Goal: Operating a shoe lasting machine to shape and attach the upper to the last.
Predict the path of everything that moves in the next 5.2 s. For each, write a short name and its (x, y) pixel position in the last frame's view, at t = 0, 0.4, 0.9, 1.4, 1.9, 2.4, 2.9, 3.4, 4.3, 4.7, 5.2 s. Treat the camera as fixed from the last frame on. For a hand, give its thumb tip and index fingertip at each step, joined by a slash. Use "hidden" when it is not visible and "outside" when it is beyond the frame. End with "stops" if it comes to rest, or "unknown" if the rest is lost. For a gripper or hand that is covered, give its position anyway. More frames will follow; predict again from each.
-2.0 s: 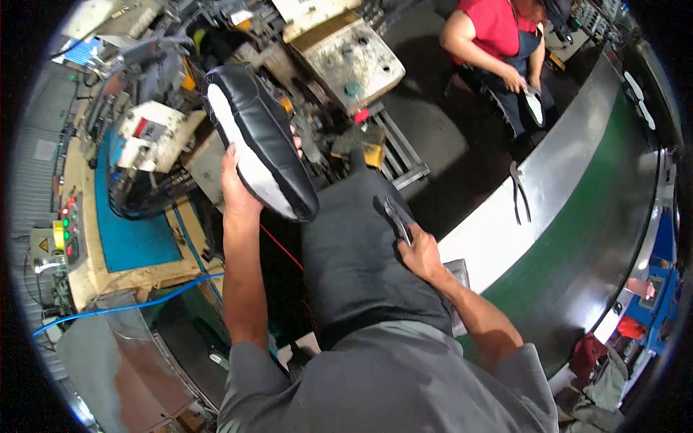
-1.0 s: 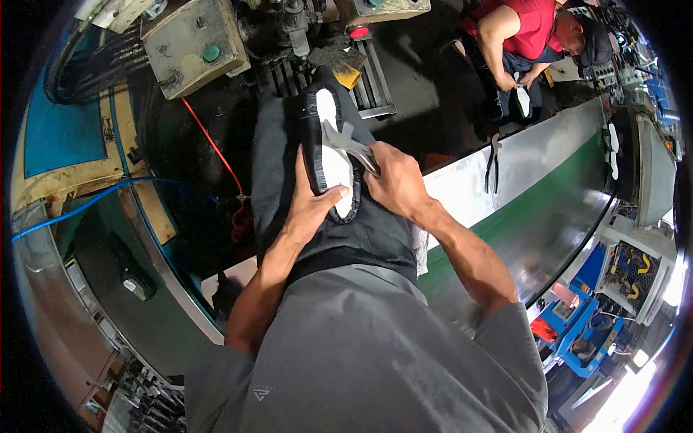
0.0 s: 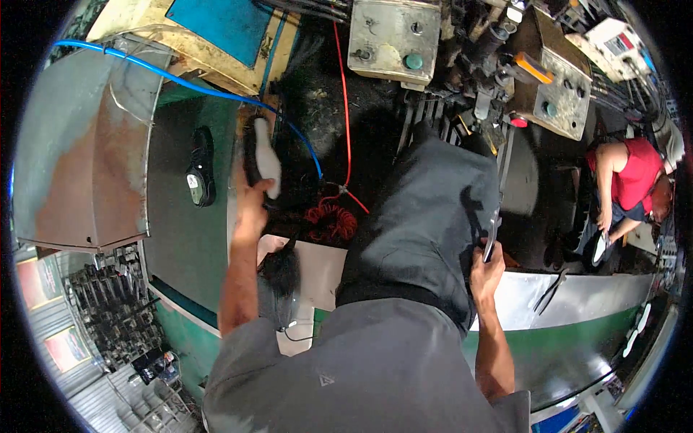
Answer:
black shoe on a last with white insole: (263, 157) (213, 130) (208, 131) (208, 131) (212, 124) (206, 127) hidden hidden hidden hidden hidden
silver lasting pliers: (492, 235) (480, 221) (487, 226) (521, 292) (504, 302) (505, 303) (500, 307) (496, 311) stops
left hand: (269, 182)/(247, 157) (233, 167)/(226, 136) (277, 151)/(274, 129) (433, 199)/(444, 188) (231, 164)/(230, 142) (277, 173)/(276, 159) (442, 212)/(454, 201) (485, 283)/(492, 284) (616, 277)/(609, 280) (600, 297)/(593, 303) (564, 324)/(558, 335)
right hand: (478, 251)/(483, 242) (480, 248)/(487, 240) (481, 240)/(489, 234) (511, 296)/(514, 299) (496, 307)/(498, 313) (498, 308)/(504, 313) (454, 348)/(457, 353) (430, 334)/(439, 359) (429, 328)/(434, 354) stops

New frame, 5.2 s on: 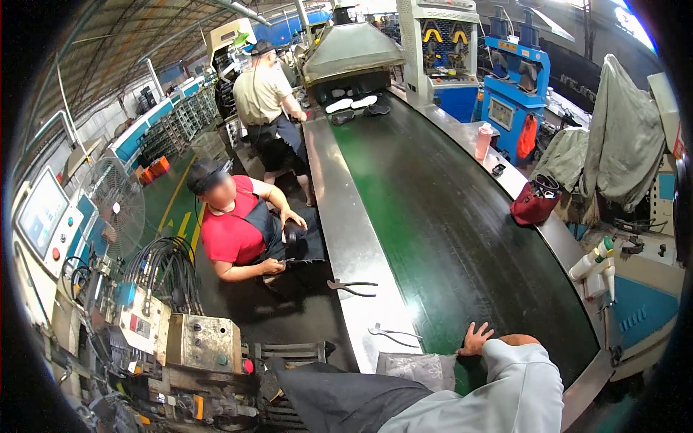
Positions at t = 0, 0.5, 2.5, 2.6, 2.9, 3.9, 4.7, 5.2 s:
black shoe on a last with white insole: (293, 236) (293, 236) (339, 387) (339, 387) (331, 377) (175, 386) (168, 393) (137, 388)
left hand: (337, 323)/(347, 323) outside (275, 402)/(262, 395) (275, 400)/(265, 394) (277, 391)/(274, 386) outside outside outside
right hand: (452, 353)/(474, 324) (462, 349)/(480, 323) (335, 403)/(315, 382) (338, 404)/(316, 381) (361, 395)/(326, 397) (203, 421)/(174, 416) (199, 420)/(171, 415) (155, 408)/(136, 401)

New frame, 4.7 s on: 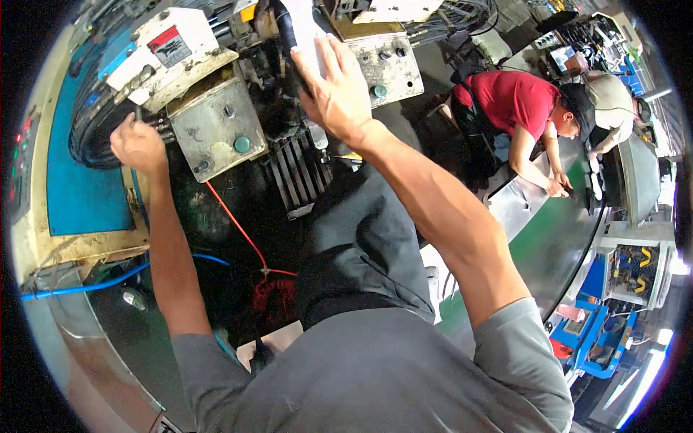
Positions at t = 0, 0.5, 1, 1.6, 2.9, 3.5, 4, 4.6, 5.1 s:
black shoe on a last with white insole: (302, 32) outside outside outside stops
left hand: (135, 121)/(134, 112) (130, 132)/(129, 120) (127, 136)/(129, 125) (129, 131)/(130, 123) (129, 132)/(130, 121) (127, 134)/(127, 124) (124, 135)/(125, 126) (135, 128)/(134, 120) (158, 111)/(152, 101)
right hand: (307, 90)/(299, 49) (279, 21)/outside outside (355, 192)/(360, 168) (356, 185)/(363, 167) (356, 185)/(362, 166) (355, 182)/(362, 165) (358, 183)/(366, 165) (365, 183)/(371, 165)

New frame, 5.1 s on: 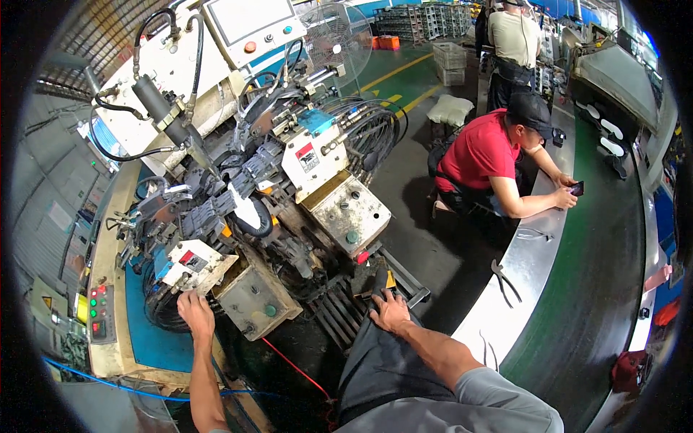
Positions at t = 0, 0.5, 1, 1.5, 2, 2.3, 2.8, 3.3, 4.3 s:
black shoe on a last with white insole: (248, 210) (265, 236) (288, 279) (326, 352) (261, 421) (199, 423) (195, 417) hidden hidden
left hand: (201, 298)/(196, 292) (243, 225)/(260, 225) (269, 279)/(293, 264) (322, 361)/(325, 328) (263, 423)/(262, 419) (234, 423)/(222, 417) (377, 358)/(380, 354) (344, 374)/(346, 368) (308, 246)/(313, 242)
right hand: (372, 312)/(373, 296) (373, 311)/(376, 293) (347, 282)/(350, 259) (335, 309)/(339, 281) (355, 357)/(354, 352) (363, 351)/(362, 348) (399, 324)/(393, 319) (391, 332)/(385, 326) (444, 400)/(442, 410)

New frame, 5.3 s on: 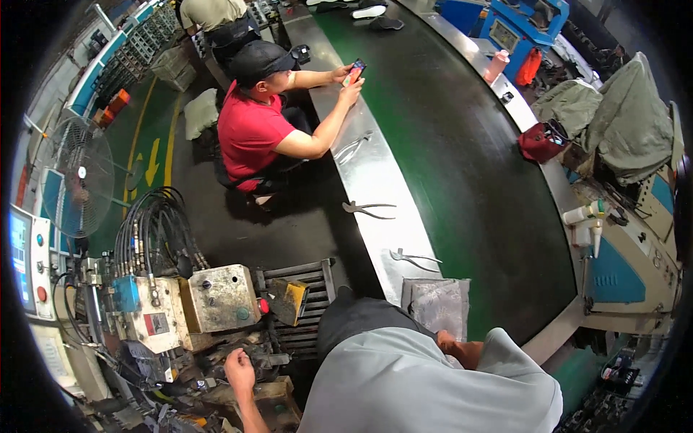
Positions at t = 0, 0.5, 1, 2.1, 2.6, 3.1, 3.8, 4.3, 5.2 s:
left hand: (248, 355)/(246, 350) (257, 344)/(252, 337) outside unknown
right hand: (443, 339)/(445, 338) (408, 211)/(412, 211) (355, 271)/(356, 270) (339, 346)/(345, 344) (346, 345)/(352, 343) (352, 350)/(352, 347) (343, 341)/(346, 339) (345, 351)/(351, 347) (355, 318)/(357, 312)

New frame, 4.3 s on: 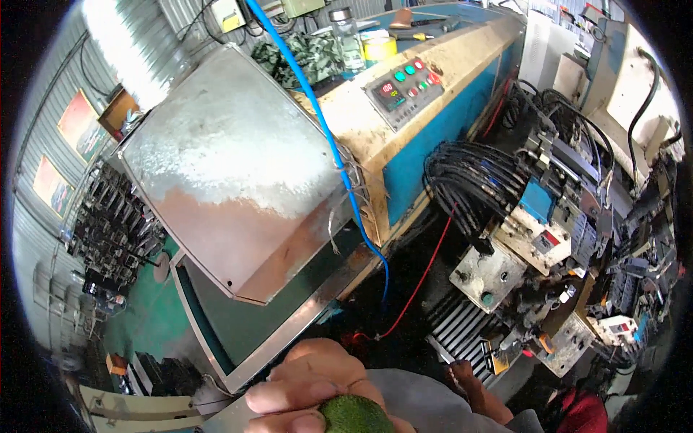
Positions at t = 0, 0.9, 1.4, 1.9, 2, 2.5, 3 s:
green fruit: (355, 417) (305, 69) hidden hidden hidden (285, 98) (285, 98)
left hand: (403, 431)/outside (316, 79)/(300, 73) (283, 86)/(284, 77) (302, 97)/(302, 90) (301, 98)/(300, 89) (127, 130)/(127, 125) (117, 154)/(119, 159)
right hand: (452, 365)/(450, 372) (452, 386)/(453, 390) (458, 376)/(454, 378) (457, 385)/(457, 391) (459, 378)/(459, 385) (460, 367)/(459, 371) (459, 362)/(457, 364)

